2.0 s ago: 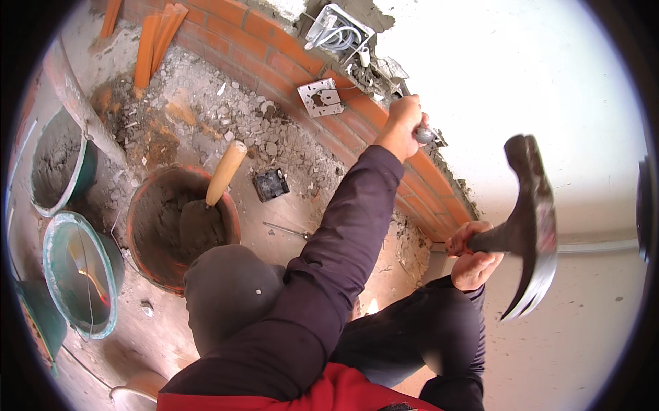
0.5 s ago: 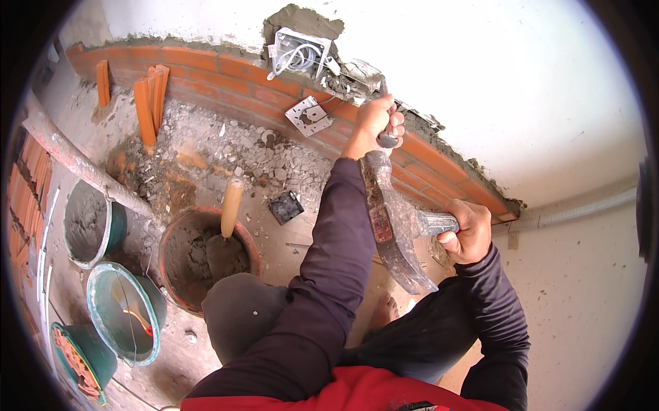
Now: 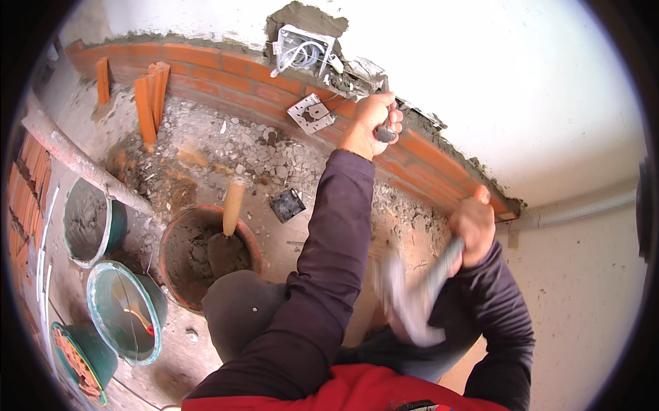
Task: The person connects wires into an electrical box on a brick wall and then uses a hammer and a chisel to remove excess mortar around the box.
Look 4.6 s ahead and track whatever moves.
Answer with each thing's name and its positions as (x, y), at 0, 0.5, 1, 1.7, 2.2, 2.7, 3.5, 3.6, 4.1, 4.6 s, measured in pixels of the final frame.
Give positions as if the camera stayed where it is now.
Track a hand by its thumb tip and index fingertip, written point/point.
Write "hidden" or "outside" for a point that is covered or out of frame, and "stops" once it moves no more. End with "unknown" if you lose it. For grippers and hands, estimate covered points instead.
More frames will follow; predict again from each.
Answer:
claw hammer: (417, 296) (406, 187) (420, 221) (400, 190) (428, 204) (429, 300) (416, 198) (419, 201) (424, 217) (452, 264)
steel chisel: (385, 110) (381, 105) (385, 112) (377, 107) (388, 105) (386, 108) (387, 100) (388, 98) (385, 99) (401, 95)
left hand: (393, 93)/(394, 105) (393, 94)/(392, 104) (392, 100)/(392, 109) (387, 98)/(386, 107) (396, 95)/(395, 101) (393, 92)/(392, 102) (378, 79)/(389, 95) (377, 78)/(388, 93) (379, 77)/(389, 91) (386, 74)/(398, 87)
right hand: (433, 246)/(454, 219) (431, 212)/(448, 208) (437, 240)/(452, 219) (425, 220)/(441, 208) (440, 222)/(452, 209) (430, 280)/(449, 232) (430, 222)/(443, 209) (431, 228)/(444, 211) (430, 242)/(448, 219) (434, 238)/(449, 212)

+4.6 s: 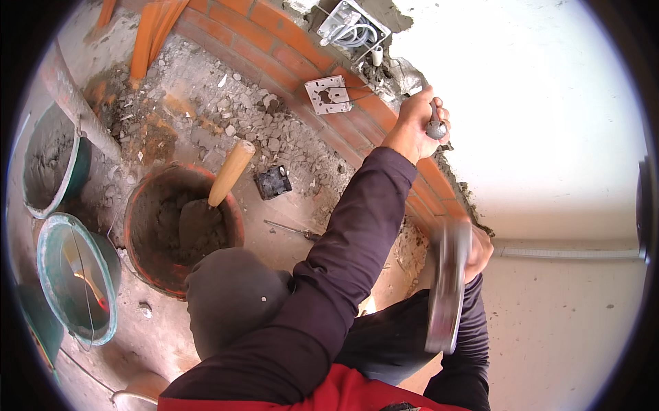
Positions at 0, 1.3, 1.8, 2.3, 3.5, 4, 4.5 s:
claw hammer: (450, 279) (429, 270) (436, 267) (423, 212) (429, 254) (424, 235) (421, 209)
steel chisel: (432, 110) (415, 103) (421, 101) (412, 92) (403, 93) (404, 91) (419, 98)
left hand: (425, 85)/(435, 102) (413, 80)/(423, 95) (416, 79)/(426, 93) (405, 69)/(414, 84) (399, 68)/(410, 82) (397, 66)/(408, 80) (409, 75)/(419, 90)
right hand: (445, 254)/(452, 231) (433, 279)/(446, 246) (443, 250)/(448, 223) (438, 242)/(443, 226) (431, 270)/(446, 235) (431, 243)/(439, 223) (436, 236)/(440, 224)

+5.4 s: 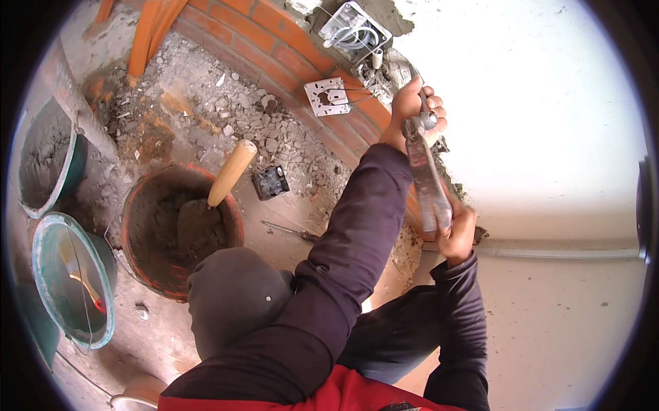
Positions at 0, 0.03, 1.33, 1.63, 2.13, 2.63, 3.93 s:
claw hammer: (430, 183) (427, 180) (536, 200) (477, 155) (510, 170) (536, 224) (519, 266)
steel chisel: (423, 101) (423, 101) (434, 80) (434, 76) (438, 84) (422, 93) (422, 101)
left hand: (414, 76)/(423, 90) (413, 77)/(423, 91) (433, 67)/(437, 74) (426, 62)/(439, 71) (441, 72)/(447, 80) (414, 78)/(425, 89) (415, 87)/(425, 96)
right hand: (437, 206)/(437, 206) (438, 209)/(436, 209) (504, 229)/(462, 214) (477, 200)/(448, 210) (502, 209)/(464, 215) (511, 252)/(472, 231) (482, 248)/(455, 226)

